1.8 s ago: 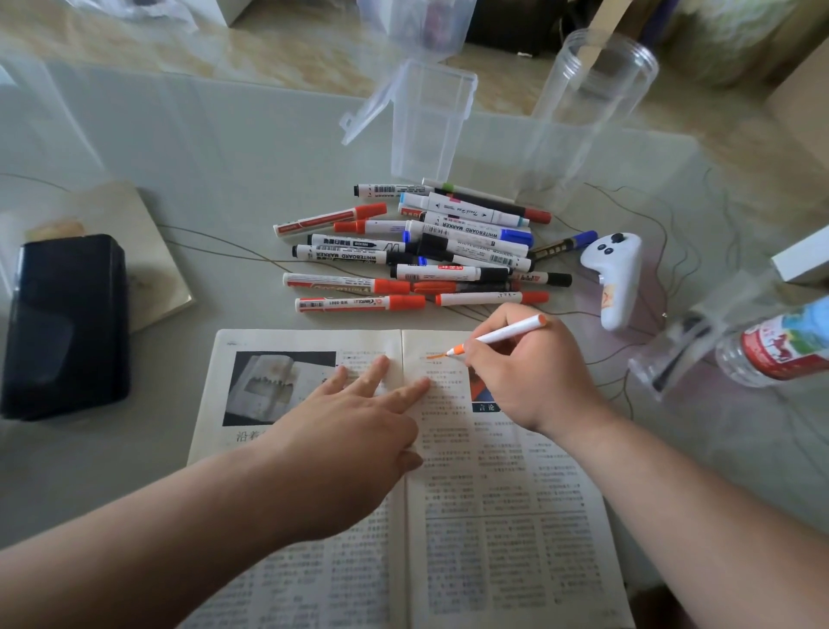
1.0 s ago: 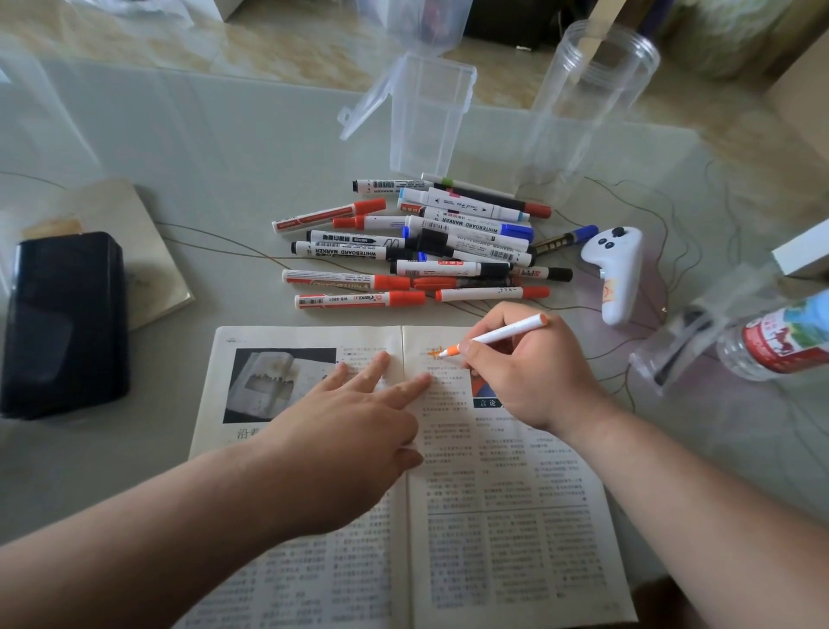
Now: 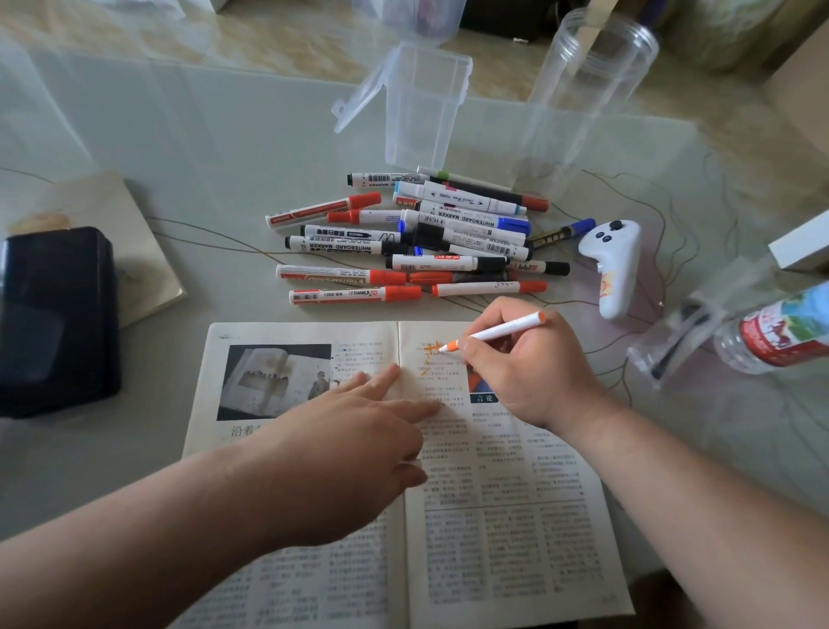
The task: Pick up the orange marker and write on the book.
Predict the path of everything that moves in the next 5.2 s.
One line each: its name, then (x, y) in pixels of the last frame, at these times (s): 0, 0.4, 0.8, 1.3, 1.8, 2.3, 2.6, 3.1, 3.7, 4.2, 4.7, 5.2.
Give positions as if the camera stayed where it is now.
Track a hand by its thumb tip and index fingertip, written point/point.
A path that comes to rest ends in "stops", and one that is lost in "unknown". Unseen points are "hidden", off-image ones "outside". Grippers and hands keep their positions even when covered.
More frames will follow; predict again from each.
slim white and orange marker: (492, 332) (494, 335) (491, 338) (489, 345) (494, 342) (505, 329) (534, 296) (529, 308) (511, 318) (470, 328) (456, 339) (617, 312)
left hand: (440, 460)/(415, 473) (440, 459)/(415, 474) (441, 462)/(416, 474) (440, 462)/(415, 474) (440, 464)/(415, 477) (441, 448)/(413, 458) (420, 374)/(402, 375) (442, 374)/(431, 393) (443, 349)/(416, 398) (416, 363)/(377, 395) (439, 406)/(393, 426) (524, 334)/(505, 336)
right hand: (461, 337)/(470, 347) (461, 341)/(474, 349) (458, 345)/(470, 353) (452, 355)/(467, 362) (461, 355)/(476, 361) (470, 339)/(482, 347) (493, 304)/(505, 315) (485, 320)/(495, 329) (461, 333)/(462, 340) (440, 334)/(446, 340) (455, 317)/(455, 330) (625, 297)/(631, 313)

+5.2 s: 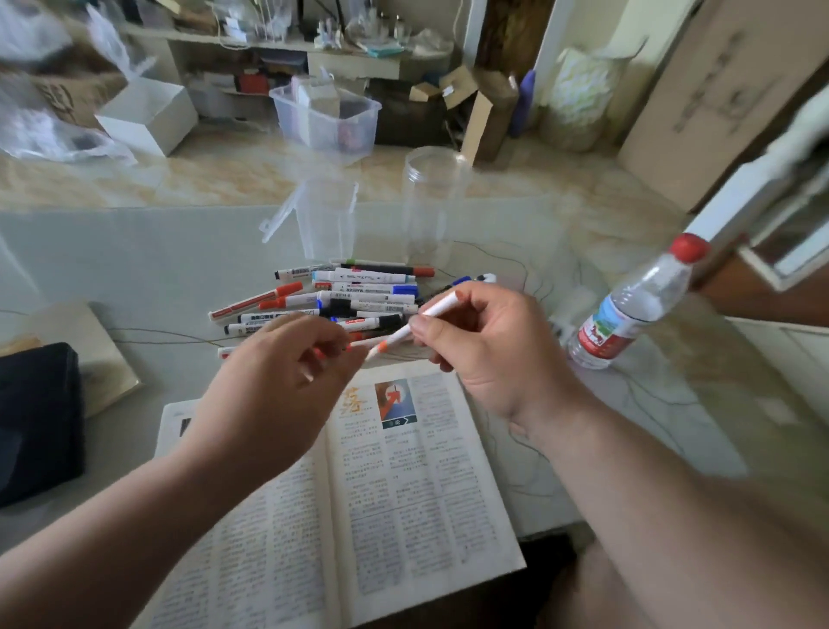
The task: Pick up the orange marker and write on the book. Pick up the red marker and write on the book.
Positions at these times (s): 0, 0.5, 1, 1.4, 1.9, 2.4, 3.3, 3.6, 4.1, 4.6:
slim white and orange marker: (412, 327) outside outside hidden hidden hidden hidden hidden hidden hidden
thick red whiteboard marker: (233, 351) (233, 351) (233, 351) (233, 351) (233, 351) (233, 351) (239, 344) (236, 326) (201, 364) (334, 376)
wide red marker cap: (319, 350) (319, 350) (319, 350) (319, 350) (319, 350) (319, 350) (318, 364) (333, 363) (330, 395) (325, 441)
left hand: (363, 350)/(356, 354) outside outside outside (477, 393)/(458, 419) (282, 375)/(270, 388) (281, 398)/(273, 409) (295, 383)/(283, 392) (343, 411)/(326, 422) (357, 446)/(321, 467)
right hand: (412, 317)/(421, 326) outside outside outside (567, 387)/(592, 406) (387, 357)/(386, 352) (336, 368)/(325, 369) (337, 367)/(326, 351) (342, 340)/(322, 391) (345, 389)/(362, 420)

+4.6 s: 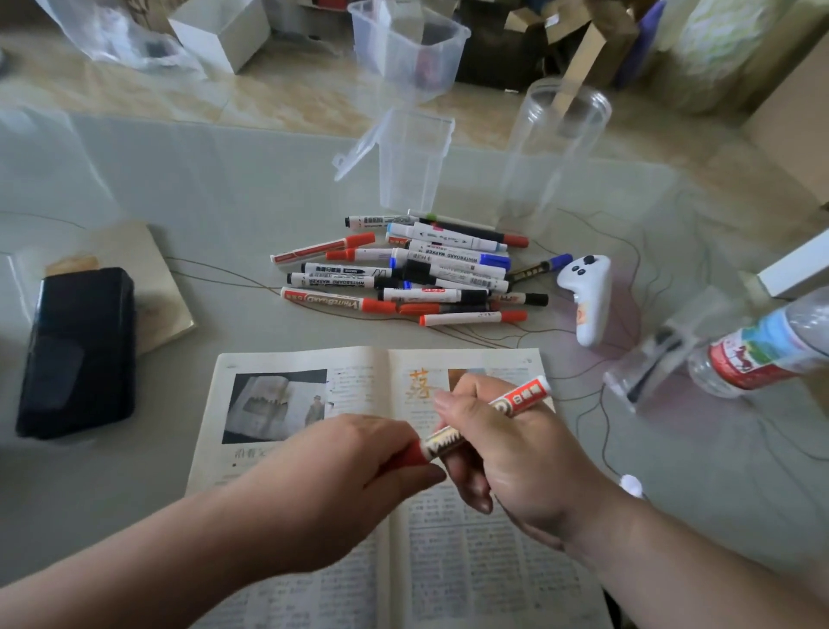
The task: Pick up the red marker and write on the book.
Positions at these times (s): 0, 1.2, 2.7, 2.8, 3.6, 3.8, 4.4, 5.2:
thick red whiteboard marker: (474, 421) (583, 324) (459, 399) (456, 403) (470, 387) (464, 398) (472, 386) (471, 395)
wide red marker cap: (407, 458) (365, 398) (391, 501) (390, 502) (386, 504) (386, 501) stops
left hand: (442, 468)/(393, 481) (389, 410)/(361, 458) (427, 527)/(428, 497) (425, 530)/(426, 502) (431, 542)/(396, 519) (440, 526)/(389, 526) (442, 520)/(397, 524) (439, 519)/(397, 526)
right hand: (432, 389)/(452, 436) (557, 288)/(545, 331) (426, 410)/(440, 415) (422, 417)/(436, 420) (440, 397)/(454, 403) (432, 410)/(448, 415) (441, 398)/(457, 404) (442, 412)/(456, 414)

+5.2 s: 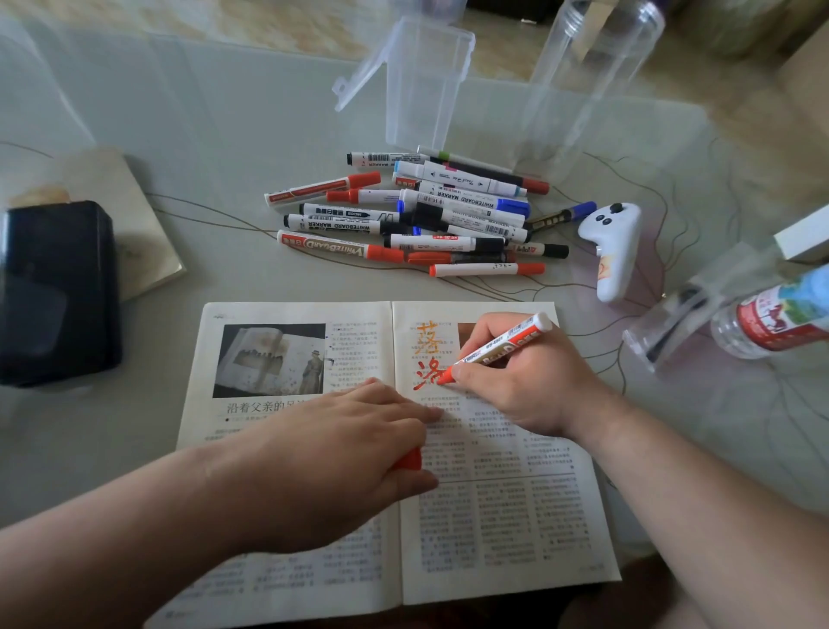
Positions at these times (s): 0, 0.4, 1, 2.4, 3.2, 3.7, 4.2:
thick red whiteboard marker: (495, 350) (501, 342) (544, 301) (446, 292) (450, 289) (438, 259) (434, 277)
wide red marker cap: (408, 460) (414, 442) (401, 351) (368, 306) (362, 308) (344, 282) (343, 301)
left hand: (454, 479)/(409, 486) (453, 456)/(428, 454) (416, 363)/(407, 361) (398, 317)/(412, 314) (408, 347)/(409, 330) (401, 319)/(406, 301) (394, 326)/(399, 313)
right hand: (453, 368)/(469, 371) (463, 360)/(477, 364) (488, 320)/(487, 317) (481, 309)/(484, 297) (470, 291)/(482, 342) (530, 259)/(507, 254) (504, 268)/(509, 298)

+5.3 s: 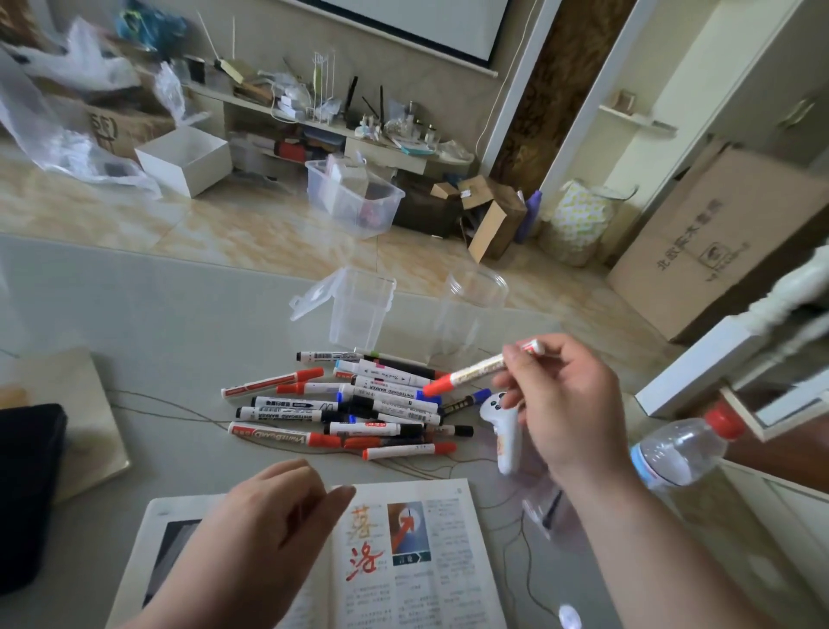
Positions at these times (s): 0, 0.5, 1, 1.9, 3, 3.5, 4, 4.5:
thick red whiteboard marker: (483, 368) (507, 267) (482, 288) (456, 333) stops
wide red marker cap: (438, 385) (479, 276) (461, 303) (434, 352) stops
left hand: (352, 489)/(301, 525) (314, 472)/(321, 476) (315, 469)/(315, 480) outside outside outside outside outside
right hand: (509, 345)/(511, 356) (525, 256)/(519, 259) (500, 269)/(486, 283) outside outside outside outside outside

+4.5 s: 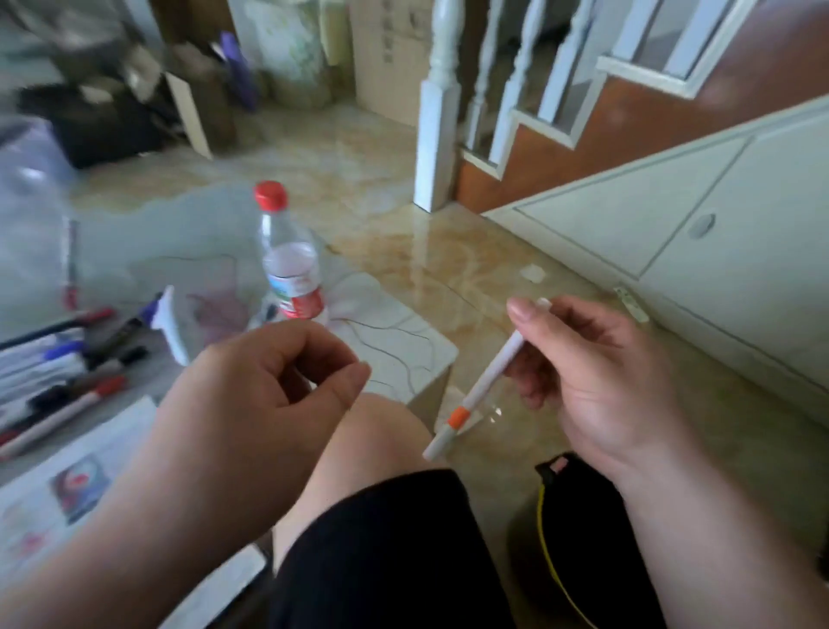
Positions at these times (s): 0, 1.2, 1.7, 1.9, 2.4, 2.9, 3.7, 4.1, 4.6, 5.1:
slim white and orange marker: (486, 380) (34, 158) (43, 277) stops
white marker with red ends: (62, 415) (62, 415) (62, 415) (62, 415) (54, 431) outside outside (102, 406) (73, 412) (94, 414)
narrow red marker cap: (110, 386) (110, 386) (110, 386) hidden hidden hidden hidden (27, 563) (37, 582) (81, 589)
open book: (91, 532) (91, 532) (91, 532) (91, 532) (91, 532) (91, 532) (91, 532) (91, 532) outside outside
left hand: (375, 378)/(368, 362) outside outside outside outside outside outside outside outside outside
right hand: (515, 307)/(514, 346) outside outside outside (41, 425)/(31, 433) outside outside (53, 413)/(54, 424) (17, 422)/(28, 431) (23, 459)/(42, 449)

